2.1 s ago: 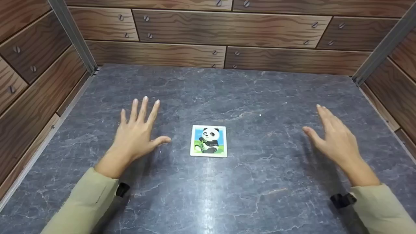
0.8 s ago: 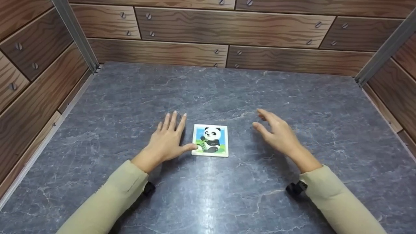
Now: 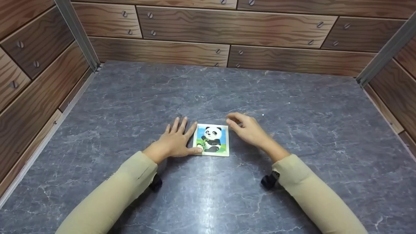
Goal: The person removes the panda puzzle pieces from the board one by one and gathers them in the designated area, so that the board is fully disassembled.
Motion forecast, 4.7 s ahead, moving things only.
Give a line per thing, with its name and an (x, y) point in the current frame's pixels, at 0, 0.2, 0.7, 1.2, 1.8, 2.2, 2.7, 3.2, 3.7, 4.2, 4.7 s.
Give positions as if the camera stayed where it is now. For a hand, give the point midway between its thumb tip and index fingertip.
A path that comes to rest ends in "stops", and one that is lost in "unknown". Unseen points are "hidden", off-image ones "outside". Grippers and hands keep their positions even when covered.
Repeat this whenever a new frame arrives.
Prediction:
right hand: (232, 121) (224, 122) (212, 125) (208, 127) stops

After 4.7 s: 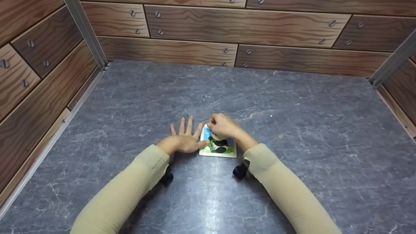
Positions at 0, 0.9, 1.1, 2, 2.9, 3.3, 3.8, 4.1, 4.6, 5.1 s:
blue sky puzzle piece: (208, 131) (209, 131) (212, 129) (240, 122) (258, 120) stops
right hand: (215, 128) (218, 129) (221, 127) (249, 122) (267, 120) (267, 120) (267, 119) (265, 121) (250, 125) (230, 127)

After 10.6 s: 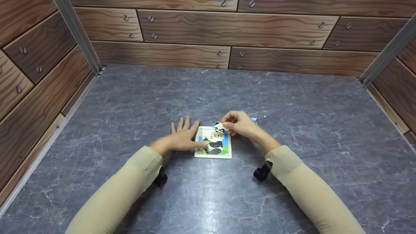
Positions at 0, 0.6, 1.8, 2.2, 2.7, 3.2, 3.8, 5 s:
panda face puzzle piece: (219, 127) (245, 124) (276, 123) stops
left hand: (210, 133) (207, 142) stops
right hand: (228, 127) (252, 125) (282, 123) (282, 123) (283, 122) (286, 123) (275, 132) (237, 134)

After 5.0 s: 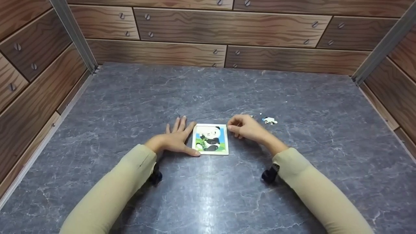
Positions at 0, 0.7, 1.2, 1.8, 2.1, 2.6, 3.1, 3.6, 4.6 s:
right hand: (233, 131) (228, 131) (226, 131) (225, 129) (226, 129) (226, 131) (226, 133) (226, 133) (227, 130)

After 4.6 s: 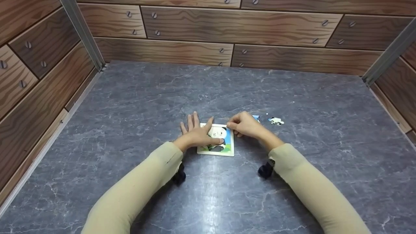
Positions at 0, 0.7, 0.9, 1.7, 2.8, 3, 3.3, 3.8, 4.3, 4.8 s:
blue puzzle piece with panda ear: (227, 132) (227, 131) (226, 131) (226, 130) (235, 128) (241, 128) (256, 127) (285, 129) (299, 124) (299, 126)
left hand: (224, 131) (224, 131) (224, 131) (224, 131) (216, 133) (214, 136) stops
right hand: (232, 130) (232, 130) (232, 129) (233, 129) (241, 127) (248, 126) (263, 126) (291, 127) (305, 124) (308, 124)

